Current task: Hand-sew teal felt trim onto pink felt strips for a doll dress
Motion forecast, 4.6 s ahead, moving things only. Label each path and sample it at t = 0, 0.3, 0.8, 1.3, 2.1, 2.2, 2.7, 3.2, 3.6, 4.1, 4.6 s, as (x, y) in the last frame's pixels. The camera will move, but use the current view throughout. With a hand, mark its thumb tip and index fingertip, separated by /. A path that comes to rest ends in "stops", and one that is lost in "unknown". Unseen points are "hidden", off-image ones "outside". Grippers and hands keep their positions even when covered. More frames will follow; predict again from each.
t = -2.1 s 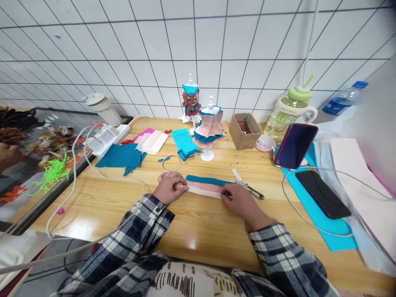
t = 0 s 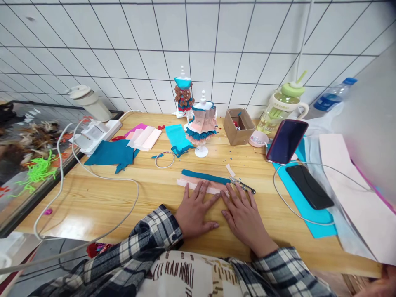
thin white tape roll: (165, 160) (165, 160) (165, 160) (165, 160) (165, 160) (165, 160) (165, 160) (165, 160) (165, 160) (164, 174) (131, 157)
left hand: (220, 227)/(221, 193) (219, 227)/(220, 195) (219, 225)/(221, 194) (196, 228)/(203, 198) (177, 204)/(185, 184) (173, 184)/(176, 176) (179, 182)/(176, 177) (170, 176)/(166, 169) (162, 169)/(161, 166) (156, 163)/(160, 170) (146, 167)/(148, 163)
right hand: (226, 209)/(221, 193) (221, 201)/(219, 183) (220, 208)/(217, 188) (220, 213)/(218, 194) unknown

